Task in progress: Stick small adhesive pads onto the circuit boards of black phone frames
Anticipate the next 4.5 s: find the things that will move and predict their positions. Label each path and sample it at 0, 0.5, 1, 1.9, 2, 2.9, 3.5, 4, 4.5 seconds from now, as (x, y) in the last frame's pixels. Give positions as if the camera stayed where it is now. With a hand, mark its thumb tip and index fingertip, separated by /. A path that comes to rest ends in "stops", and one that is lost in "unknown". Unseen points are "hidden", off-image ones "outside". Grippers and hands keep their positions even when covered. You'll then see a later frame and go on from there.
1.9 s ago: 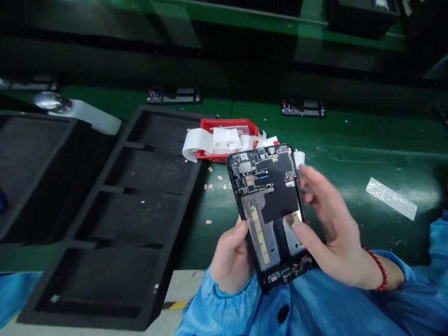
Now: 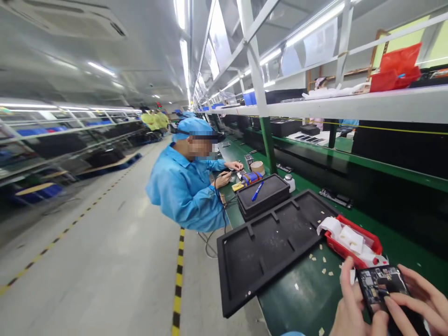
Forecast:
black phone frame with circuit board: (389, 301) (389, 304) (389, 308) outside outside (376, 332) (378, 320) stops

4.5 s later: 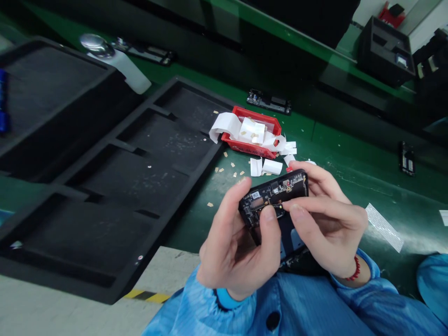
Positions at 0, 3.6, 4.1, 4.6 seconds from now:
black phone frame with circuit board: (281, 218) hidden hidden (316, 231)

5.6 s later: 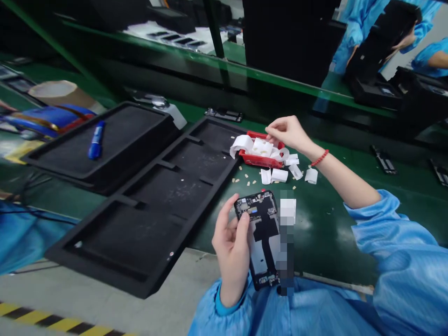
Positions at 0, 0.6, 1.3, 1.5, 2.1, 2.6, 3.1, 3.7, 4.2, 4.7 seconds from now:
black phone frame with circuit board: (262, 239) (288, 231) (292, 229) (293, 229) (291, 228) (291, 230) (295, 233) (297, 239) (297, 240) (298, 232)
left hand: (248, 210)/(238, 195) (279, 218)/(267, 198) (282, 224)/(271, 205) (286, 220)/(274, 204) (282, 217)/(273, 198) (282, 217)/(273, 199) (284, 215)/(273, 195) (284, 222)/(277, 197) (285, 218)/(281, 193) (282, 223)/(274, 198)
right hand: (268, 132)/(268, 136) (288, 218)/(290, 221) (293, 221)/(295, 229) (294, 221)/(297, 230) (297, 222)/(293, 225) (296, 218)/(296, 219) (295, 214)/(299, 216) (308, 218)/(295, 221) (303, 224)/(291, 224) (302, 218)/(302, 221)

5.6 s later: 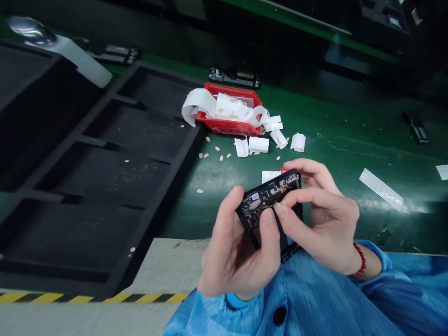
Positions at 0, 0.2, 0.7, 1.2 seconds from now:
right hand: (275, 205)/(280, 217) (275, 206)/(280, 217) (281, 208)/(282, 215) (274, 205)/(287, 208)

